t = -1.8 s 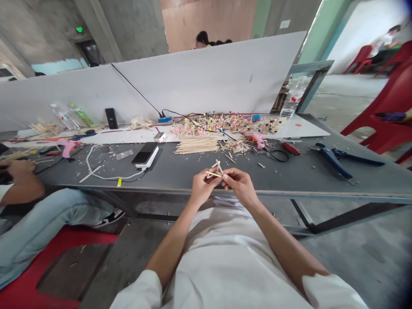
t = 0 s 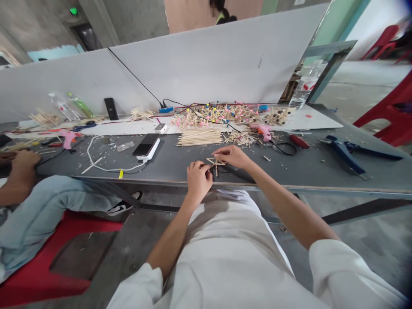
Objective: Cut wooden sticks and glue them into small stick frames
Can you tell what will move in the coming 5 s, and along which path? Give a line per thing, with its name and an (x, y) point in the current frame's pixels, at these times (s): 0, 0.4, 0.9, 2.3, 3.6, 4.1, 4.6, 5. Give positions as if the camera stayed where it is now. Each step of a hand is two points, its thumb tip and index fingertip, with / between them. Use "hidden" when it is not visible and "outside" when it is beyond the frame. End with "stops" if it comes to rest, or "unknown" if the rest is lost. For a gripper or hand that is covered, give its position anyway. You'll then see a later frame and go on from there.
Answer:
left hand: (208, 171)/(212, 167) (209, 171)/(213, 169) (208, 171)/(213, 171) (202, 171)/(208, 160) (224, 151)/(223, 158) (224, 151)/(220, 159) stops
right hand: (215, 156)/(213, 157) (215, 157)/(216, 161) (213, 158)/(214, 162) (216, 160)/(214, 159) (228, 170)/(228, 169) (228, 169)/(226, 170) (228, 170)/(226, 171) (221, 175)/(217, 169)

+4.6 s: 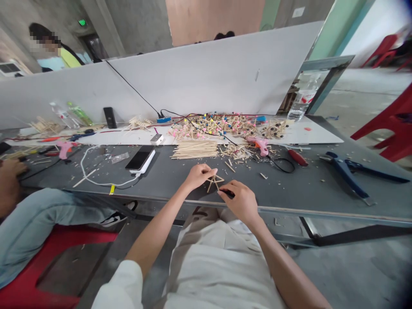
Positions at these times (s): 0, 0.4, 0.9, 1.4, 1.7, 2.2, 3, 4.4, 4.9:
small wooden stick frame: (214, 181) (215, 182) (215, 181) (213, 182) (214, 182) (228, 188) (216, 178) (208, 175) (192, 168)
short wooden stick: hidden hidden hidden hidden hidden (221, 179) (215, 171) (228, 167) (229, 169)
left hand: (217, 170)/(215, 177) (217, 171)/(213, 177) (216, 170)/(213, 178) (211, 166)/(211, 178) (208, 164)/(211, 177) (211, 181)/(214, 184) (199, 180)/(204, 184) (207, 166)/(208, 168) (190, 161)/(190, 163)
right hand: (222, 191)/(220, 191) (214, 196)/(210, 189) (211, 196)/(209, 190) (220, 174)/(217, 173) (214, 174)/(211, 175) (227, 177)/(223, 175) (216, 168)/(216, 171) (236, 167)/(234, 168) (238, 174)/(235, 171)

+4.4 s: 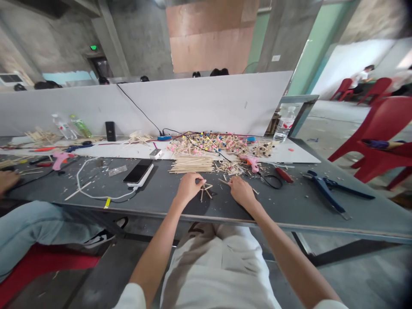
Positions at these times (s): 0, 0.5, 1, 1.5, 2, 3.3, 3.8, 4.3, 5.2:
small wooden stick frame: (206, 190) (190, 182) stops
short wooden stick: (224, 182) (225, 184) (226, 176) (218, 174) (216, 173) hidden (218, 178) (215, 183) (218, 194)
red utility knife: (283, 175) (283, 175) (283, 175) (291, 177) (276, 165) (229, 170) (244, 166) (229, 183) (237, 186)
left hand: (205, 181)/(206, 182) (189, 175)/(189, 177) (225, 180)/(228, 183) (221, 173)/(225, 176) (221, 171)/(224, 175) unknown
right hand: (231, 183)/(230, 184) (233, 189)/(231, 186) (243, 175)/(240, 172) (291, 174)/(294, 178) (271, 167)/(279, 164) (225, 172)/(226, 171) (240, 163)/(241, 166) (226, 182)/(229, 188) (235, 184)/(238, 189)

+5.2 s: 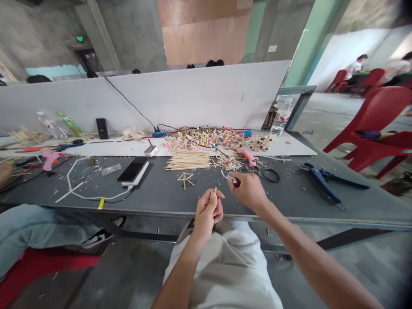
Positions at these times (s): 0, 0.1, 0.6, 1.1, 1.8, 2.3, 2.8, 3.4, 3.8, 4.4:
short wooden stick: (215, 191) (217, 191) (213, 194) (214, 195) (218, 197) (210, 197) (214, 202) (215, 203) (216, 202) (217, 205)
red utility knife: (234, 181) (228, 188) (223, 193) (249, 167) (225, 196) (232, 188) (222, 201) (228, 200) (224, 201) (227, 207)
left hand: (216, 192)/(221, 200) (217, 193)/(223, 201) (216, 195)/(221, 204) (213, 198)/(218, 211) (218, 197)/(218, 209) (210, 199)/(214, 207) (215, 204)/(214, 216) (213, 200)/(218, 210) (216, 205)/(219, 217) (217, 206)/(219, 219)
right hand: (232, 179)/(235, 184) (225, 188)/(229, 193) (222, 195)/(224, 197) (246, 167)/(247, 170) (225, 196)/(224, 197) (230, 187)/(233, 193) (223, 201)/(223, 203) (227, 200)/(232, 205) (229, 197)/(228, 199) (229, 209)/(231, 213)

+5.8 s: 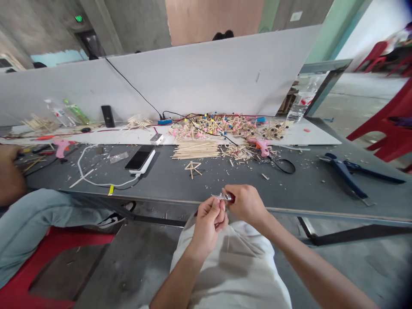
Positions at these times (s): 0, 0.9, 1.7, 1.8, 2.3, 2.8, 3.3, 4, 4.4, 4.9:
red utility knife: (229, 197) (229, 199) (257, 169) (246, 180) (227, 199) (264, 173) (229, 200) (231, 202) (231, 202) (241, 197)
left hand: (220, 198)/(222, 212) (218, 200)/(224, 211) (210, 203)/(214, 216) (212, 200)/(217, 212) (214, 201)/(221, 211) (219, 205)/(224, 215) (220, 201)/(224, 213) (222, 203)/(224, 213) (223, 203)/(223, 214) (221, 202)/(223, 209)
right hand: (231, 198)/(232, 201) (231, 200)/(233, 206) (253, 162)/(259, 170) (242, 179)/(248, 188) (228, 201)/(228, 206) (254, 169)/(261, 179) (227, 200)/(231, 207) (231, 200)/(234, 207) (231, 198)/(232, 205) (240, 195)/(243, 202)

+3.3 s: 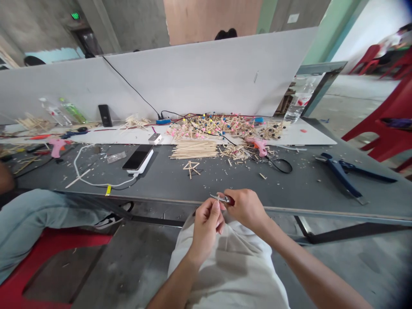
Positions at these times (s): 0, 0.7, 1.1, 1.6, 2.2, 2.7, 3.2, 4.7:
short wooden stick: (218, 198) (219, 200) (220, 201) (216, 200) (219, 204) (220, 204) (221, 218) (220, 204)
red utility knife: (227, 200) (229, 202) (229, 201) (240, 196) (232, 198) (234, 202) (254, 174) (230, 205)
left hand: (218, 201)/(222, 213) (221, 203)/(222, 212) (221, 203)/(221, 214) (220, 201)/(221, 209) (221, 210)/(224, 222) (223, 205)/(227, 213) (221, 218)/(225, 232) (222, 209)/(227, 216)
right hand: (226, 199)/(229, 207) (229, 200)/(232, 207) (229, 198)/(231, 204) (238, 194)/(242, 202) (238, 184)/(241, 190) (236, 203)/(238, 209) (253, 176)/(256, 184) (229, 201)/(235, 211)

